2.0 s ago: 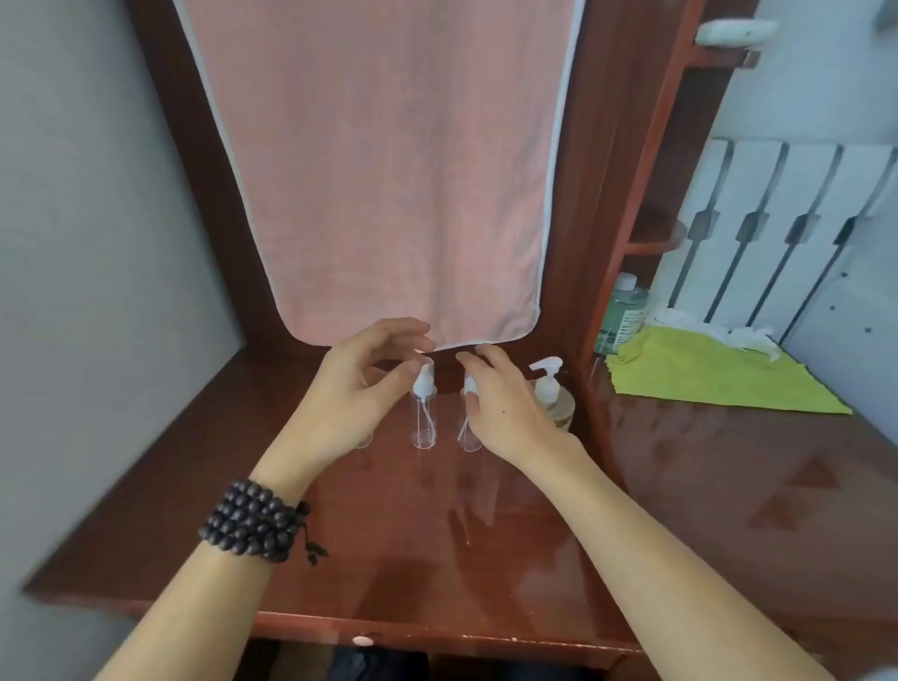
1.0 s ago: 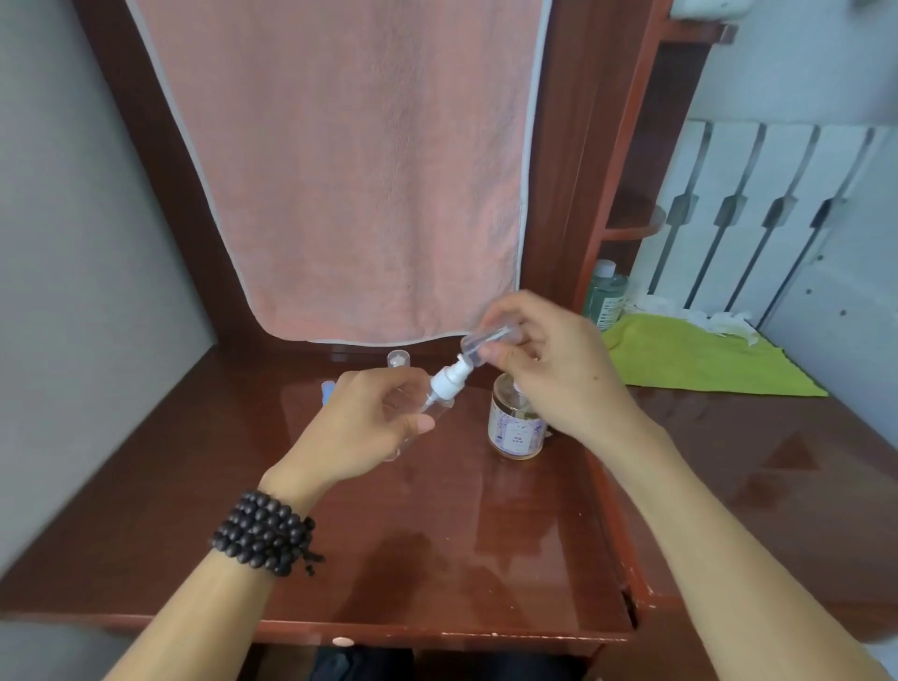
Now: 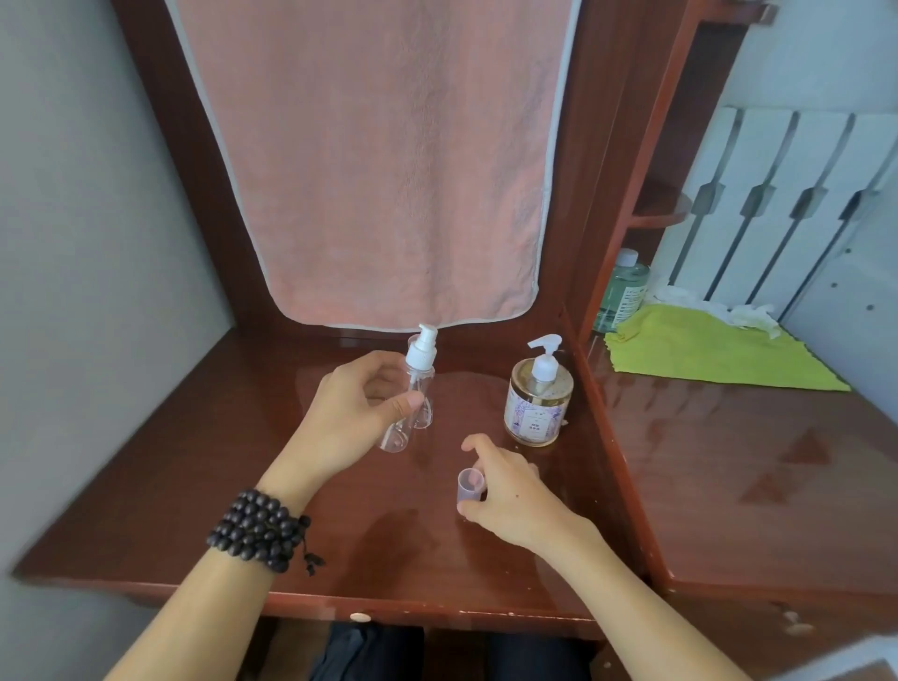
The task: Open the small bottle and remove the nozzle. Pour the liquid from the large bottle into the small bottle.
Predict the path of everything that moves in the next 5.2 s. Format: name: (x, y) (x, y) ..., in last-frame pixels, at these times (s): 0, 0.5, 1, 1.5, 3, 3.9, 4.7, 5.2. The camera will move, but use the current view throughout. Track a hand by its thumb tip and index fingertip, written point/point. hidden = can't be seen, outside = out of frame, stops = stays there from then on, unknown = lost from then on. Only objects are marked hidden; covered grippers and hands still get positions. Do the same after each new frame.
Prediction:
small clear plastic bottle: (406, 409) (421, 399) (424, 392) (423, 396) (403, 389) (486, 368) (498, 369) (500, 363)
white pump nozzle with dip tube: (421, 355) (473, 384) (477, 378) (475, 389) (493, 479) stops
left hand: (419, 398)/(414, 367) (450, 417)/(456, 376) (445, 405)/(457, 373) (444, 412)/(451, 377) (407, 382)/(401, 354) (510, 373)/(509, 345) (514, 371)/(523, 342) (516, 361)/(525, 331)
right hand: (456, 501)/(459, 446) (458, 366)/(469, 378) (470, 382)/(472, 349) (483, 398)/(466, 370) (501, 474)/(488, 465) (560, 369)/(550, 330) (564, 380)/(544, 347) (568, 367)/(546, 334)

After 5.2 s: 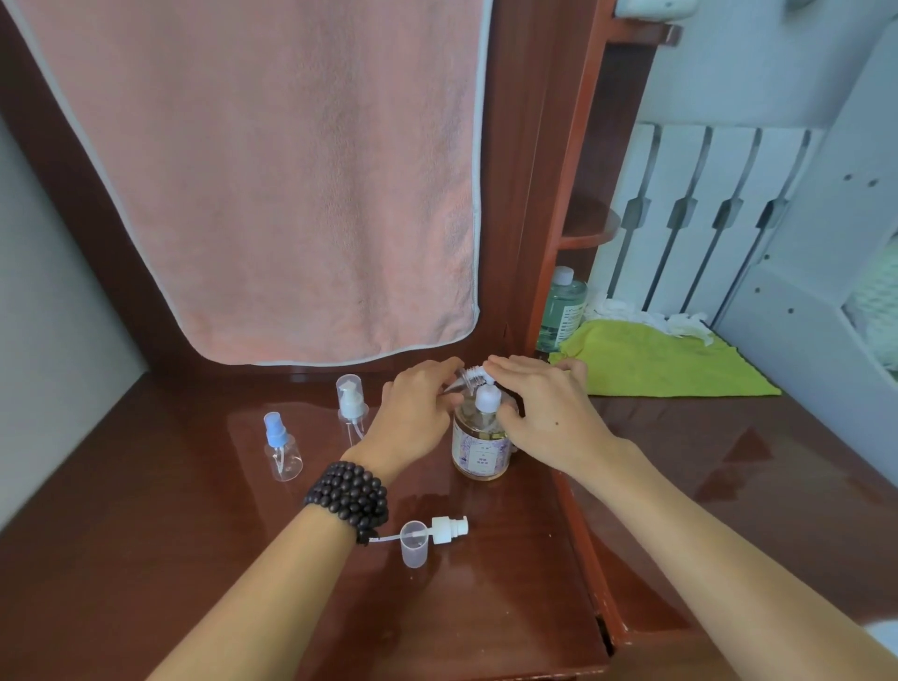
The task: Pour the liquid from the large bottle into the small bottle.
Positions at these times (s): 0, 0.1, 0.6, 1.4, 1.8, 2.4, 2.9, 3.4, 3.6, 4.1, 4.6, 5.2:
right hand: (508, 399)/(484, 365) (508, 407)/(484, 371) (500, 412)/(483, 368) (501, 413)/(482, 370) (504, 425)/(481, 381) (508, 420)/(482, 378) (504, 415)/(484, 376) (515, 418)/(483, 366) (520, 431)/(484, 377) (522, 417)/(484, 367) (523, 414)/(485, 365) (517, 422)/(484, 370)

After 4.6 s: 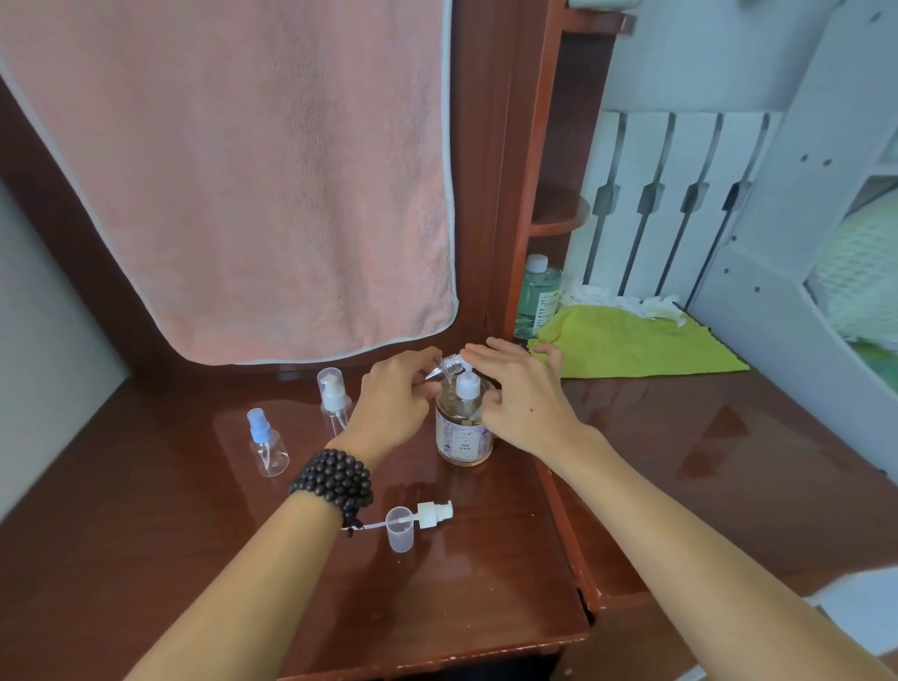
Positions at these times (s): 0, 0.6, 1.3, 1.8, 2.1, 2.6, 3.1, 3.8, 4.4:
left hand: (434, 386)/(442, 354) (433, 389)/(440, 358) (432, 387)/(441, 358) (433, 397)/(441, 367) (433, 389)/(443, 359) (436, 391)/(444, 364) (435, 399)/(444, 372) stops

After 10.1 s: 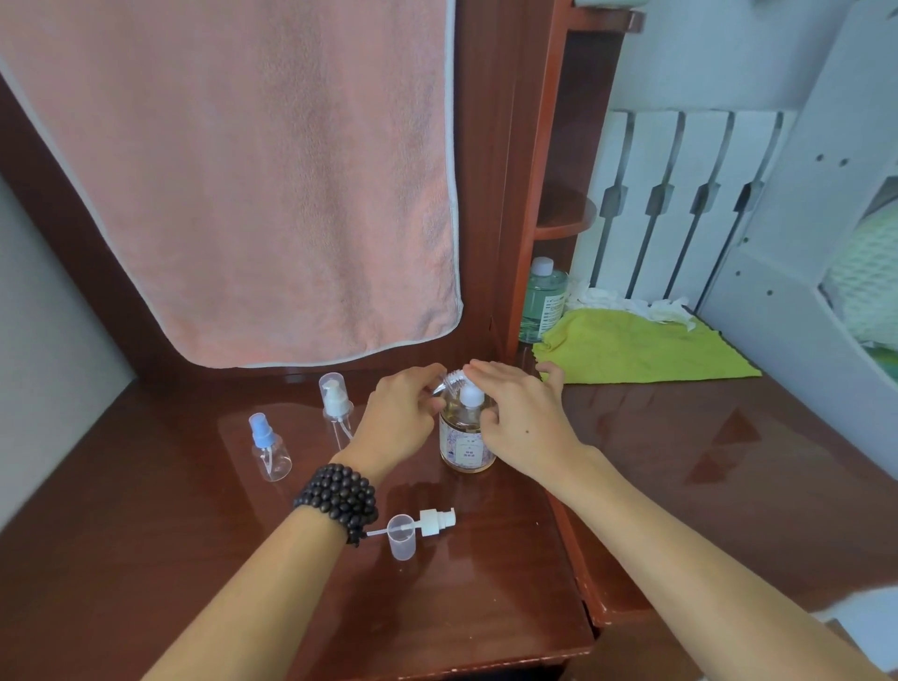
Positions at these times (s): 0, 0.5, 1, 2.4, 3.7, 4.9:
left hand: (436, 403)/(447, 378) (436, 394)/(446, 366) (434, 390)/(445, 358) (437, 390)/(447, 359) (437, 399)/(446, 376) (438, 401)/(448, 378)
right hand: (495, 413)/(465, 372) (497, 403)/(466, 362) (495, 394)/(464, 353) (499, 402)/(467, 350) (498, 412)/(466, 368) (503, 408)/(466, 367)

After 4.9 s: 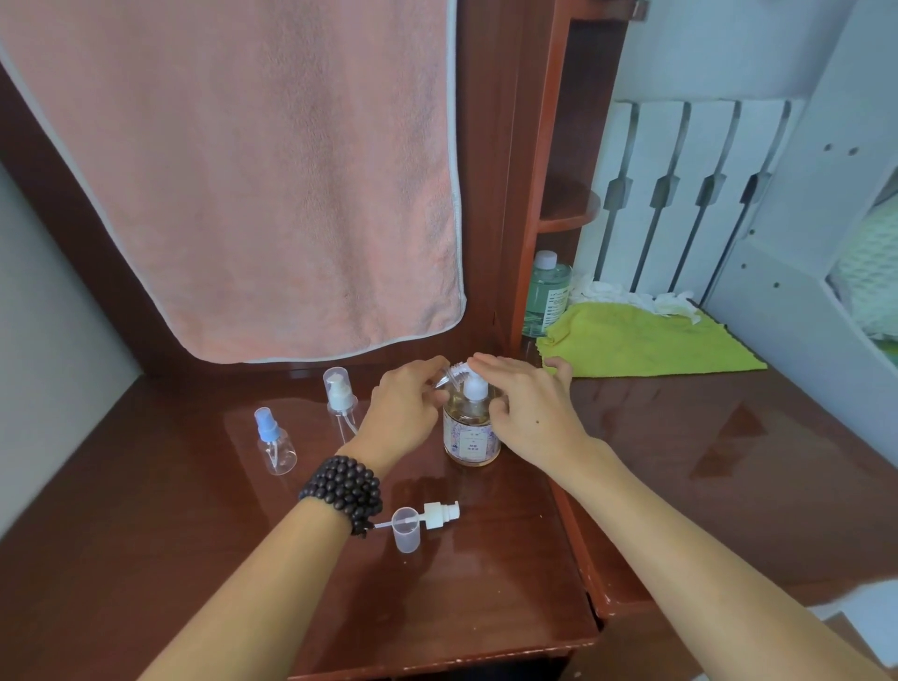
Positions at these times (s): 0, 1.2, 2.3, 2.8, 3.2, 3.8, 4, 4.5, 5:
right hand: (507, 401)/(469, 361) (507, 396)/(467, 358) (502, 405)/(468, 362) (482, 396)/(467, 362) (482, 384)/(467, 347) (487, 399)/(468, 357) (487, 389)/(467, 346) (489, 396)/(467, 360) (490, 398)/(468, 361)

